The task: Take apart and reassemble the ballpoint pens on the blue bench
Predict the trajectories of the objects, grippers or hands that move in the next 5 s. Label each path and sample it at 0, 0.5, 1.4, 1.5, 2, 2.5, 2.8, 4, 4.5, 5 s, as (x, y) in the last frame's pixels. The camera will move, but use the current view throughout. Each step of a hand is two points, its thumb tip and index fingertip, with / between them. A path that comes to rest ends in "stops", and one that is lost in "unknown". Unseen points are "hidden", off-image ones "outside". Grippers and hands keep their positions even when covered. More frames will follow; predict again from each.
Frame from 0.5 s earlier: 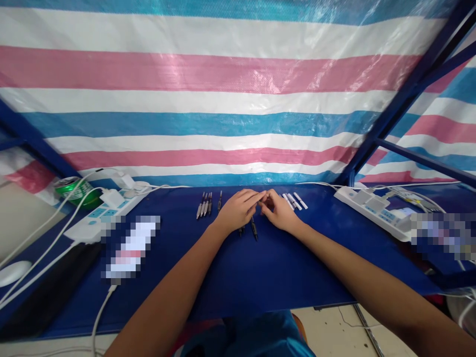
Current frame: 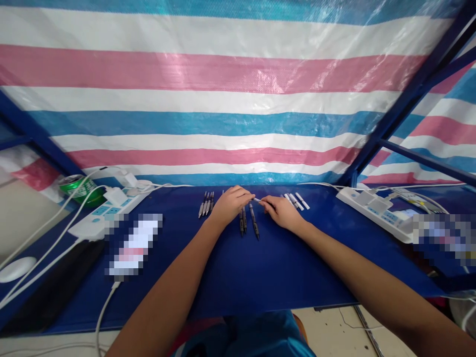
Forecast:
right hand: (262, 204)/(261, 209) (262, 204)/(261, 209) (262, 206)/(265, 210) (262, 205)/(262, 207) (262, 206)/(261, 206) (264, 202)/(260, 202) (264, 200)/(263, 194) stops

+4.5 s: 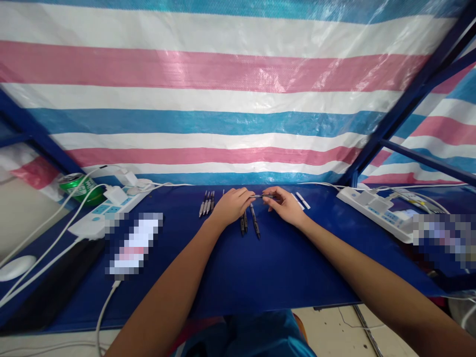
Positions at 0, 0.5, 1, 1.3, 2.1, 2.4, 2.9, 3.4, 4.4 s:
left hand: (254, 201)/(255, 198) (254, 201)/(255, 198) (254, 201)/(255, 198) (254, 202)/(259, 197) (256, 203)/(256, 201) (256, 203)/(253, 201) (244, 187)/(249, 185) (255, 197)/(260, 196) (257, 208)/(259, 205)
right hand: (265, 200)/(264, 195) (265, 200)/(264, 195) (266, 199)/(264, 195) (263, 204)/(263, 199) (264, 204)/(258, 201) (264, 206)/(257, 201) (267, 200)/(263, 196) (265, 204)/(260, 200) (264, 210)/(258, 204)

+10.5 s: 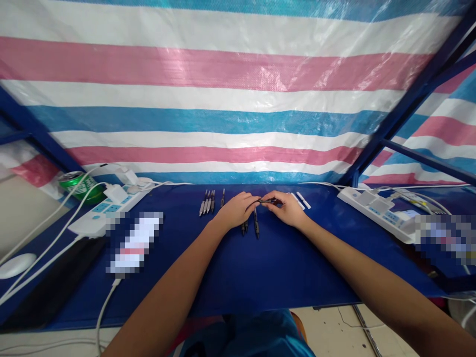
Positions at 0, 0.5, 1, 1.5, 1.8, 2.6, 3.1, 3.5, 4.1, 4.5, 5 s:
black-grip ballpoint pen: (263, 200) (263, 199) (262, 198) (263, 200) (261, 200) (262, 199) (262, 199) (254, 190) stops
left hand: (258, 205)/(263, 202) (259, 206)/(262, 203) (258, 205)/(263, 200) (259, 205)/(263, 203) (258, 203)/(261, 201) (257, 203)/(261, 200) (258, 203)/(261, 200) (253, 189)/(248, 179) (254, 192)/(252, 182) (255, 193)/(253, 181) (252, 192)/(250, 178)
right hand: (264, 205)/(262, 202) (265, 201)/(267, 209) (264, 202)/(265, 203) (266, 199)/(268, 211) (264, 202)/(264, 203) (264, 203)/(264, 203) (264, 204)/(263, 201) (266, 197)/(271, 206) (260, 207)/(269, 217) stops

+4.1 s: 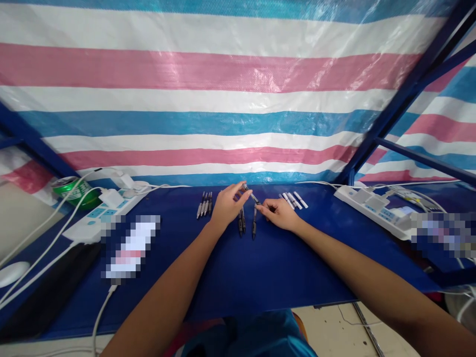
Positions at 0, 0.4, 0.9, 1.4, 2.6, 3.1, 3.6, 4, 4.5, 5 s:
black-grip ballpoint pen: (251, 194) (250, 194) (250, 191) (252, 194) (257, 189) (260, 201) (262, 205) (258, 215) (259, 222) (257, 220)
left hand: (252, 193)/(249, 183) (253, 195)/(250, 182) (249, 193)/(247, 179) (253, 198)/(248, 180) (247, 201)/(248, 200) (248, 201)/(250, 199) (237, 198)/(244, 192) (245, 199)/(248, 196) (251, 203)/(252, 200) (252, 203)/(258, 201)
right hand: (257, 208)/(267, 217) (258, 208)/(267, 218) (257, 207)/(266, 217) (256, 211)/(266, 219) (260, 202)/(257, 196) (258, 212)/(255, 212) (256, 218)/(259, 219) (251, 237)/(257, 232) (250, 250)/(252, 217) (249, 245)/(248, 218)

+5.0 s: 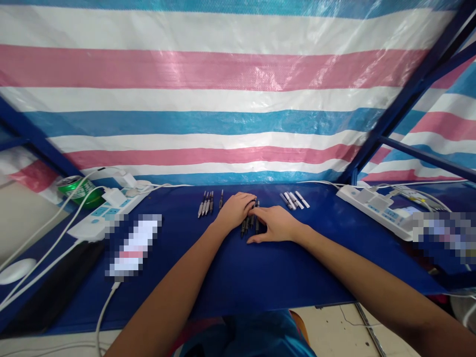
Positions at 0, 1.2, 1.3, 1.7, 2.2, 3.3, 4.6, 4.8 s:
thin dark pen with refill: (221, 199) (221, 199) (221, 199) hidden hidden (261, 191) (258, 192) (252, 189)
left hand: (253, 203)/(258, 200) (254, 204)/(260, 202) (251, 199)/(255, 197) (234, 196)/(235, 190) (230, 198)/(236, 191) (263, 203)/(280, 192) (255, 198)/(259, 191) (252, 194)/(256, 188)
right hand: (250, 244)/(249, 218) (248, 242)/(248, 220) (249, 241)/(248, 219) (250, 240)/(248, 218) (249, 238)/(248, 218) (261, 202)/(258, 201) (259, 203)/(255, 199) (258, 204)/(254, 201)

